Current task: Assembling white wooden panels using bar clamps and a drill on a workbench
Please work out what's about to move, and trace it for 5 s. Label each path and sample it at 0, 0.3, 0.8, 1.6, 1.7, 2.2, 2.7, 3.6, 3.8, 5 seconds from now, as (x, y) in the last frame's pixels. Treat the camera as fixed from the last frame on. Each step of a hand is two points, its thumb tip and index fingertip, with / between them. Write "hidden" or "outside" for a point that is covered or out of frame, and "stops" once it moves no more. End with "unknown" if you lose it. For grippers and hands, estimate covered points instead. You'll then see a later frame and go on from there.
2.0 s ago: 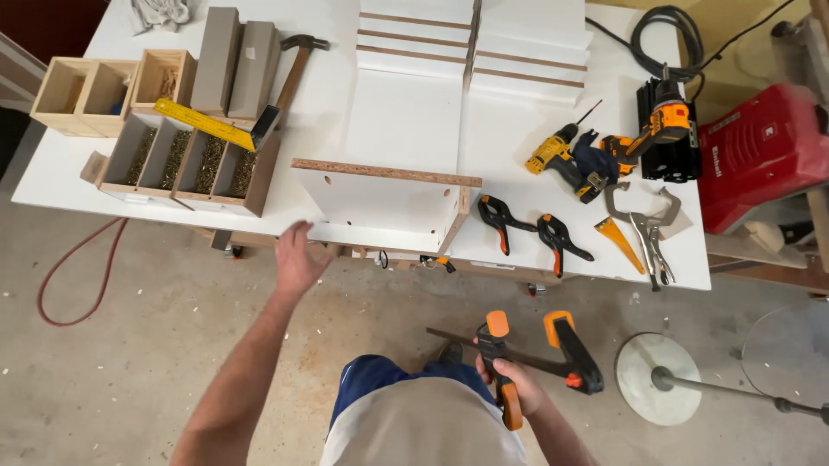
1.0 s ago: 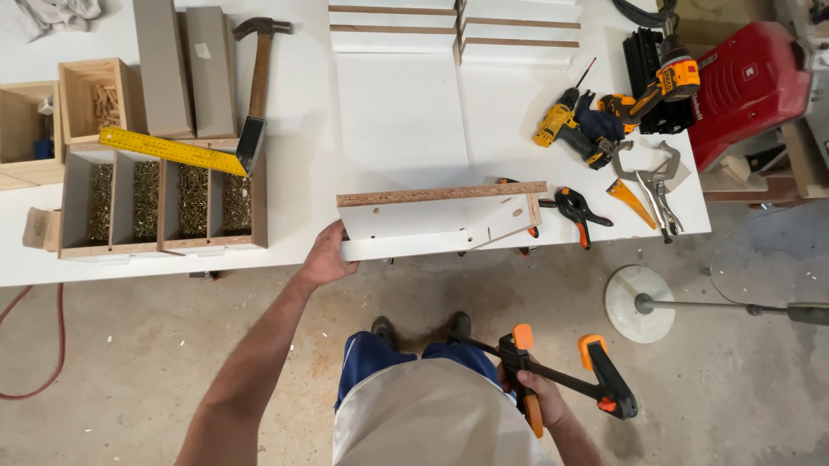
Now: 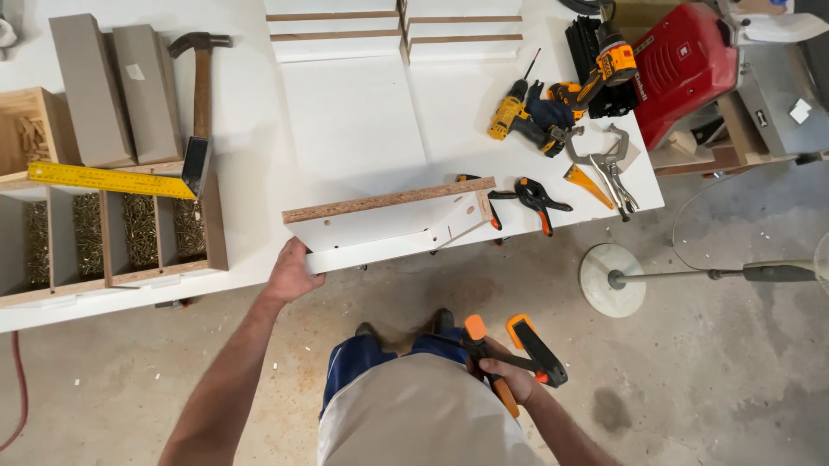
black and orange bar clamp: (513, 361) (518, 336) (539, 288) (530, 260) (520, 258) (485, 236) (479, 222) (476, 225) stops
left hand: (325, 275)/(312, 246) (315, 274)/(275, 234) (603, 313)/(578, 246) (587, 262)/(564, 214) (595, 254)/(565, 208) (553, 230)/(531, 172) (533, 220)/(513, 164) (526, 223)/(506, 180) stops
right hand: (481, 363)/(469, 352) (492, 344)/(479, 336) (515, 291)/(511, 296) (497, 274)/(485, 269) (489, 274)/(478, 271) (456, 256)/(449, 259) (455, 255)/(450, 255) (451, 254)/(447, 255) (449, 252)/(446, 254) (445, 273)/(451, 269)

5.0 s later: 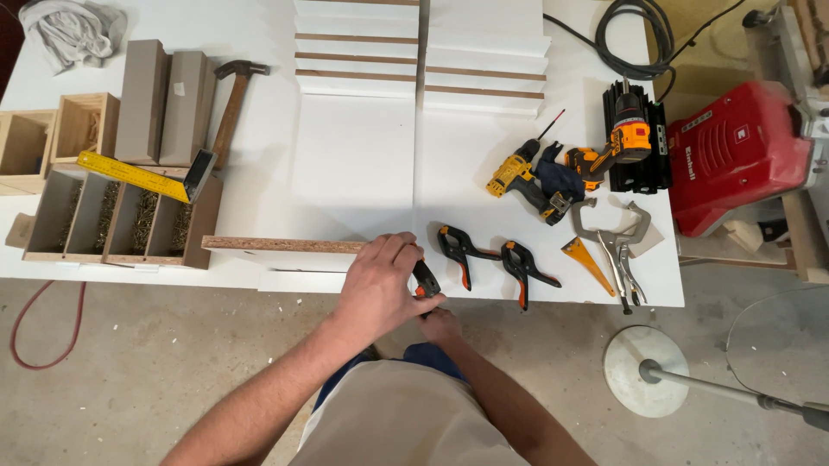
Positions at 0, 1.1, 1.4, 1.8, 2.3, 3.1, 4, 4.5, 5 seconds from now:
left hand: (440, 296)/(417, 257) (445, 298)/(423, 256) (443, 298)/(425, 256) (442, 299)/(424, 258) (447, 316)/(424, 250) (265, 305)/(239, 266) (282, 298)/(269, 270) stops
right hand: (418, 318)/(427, 315) (418, 315)/(429, 317) (417, 315)/(429, 319) (414, 311)/(428, 323) (429, 329)/(440, 326) (393, 306)/(408, 294) (389, 298)/(405, 294) (387, 301)/(400, 302) (386, 302)/(400, 302)

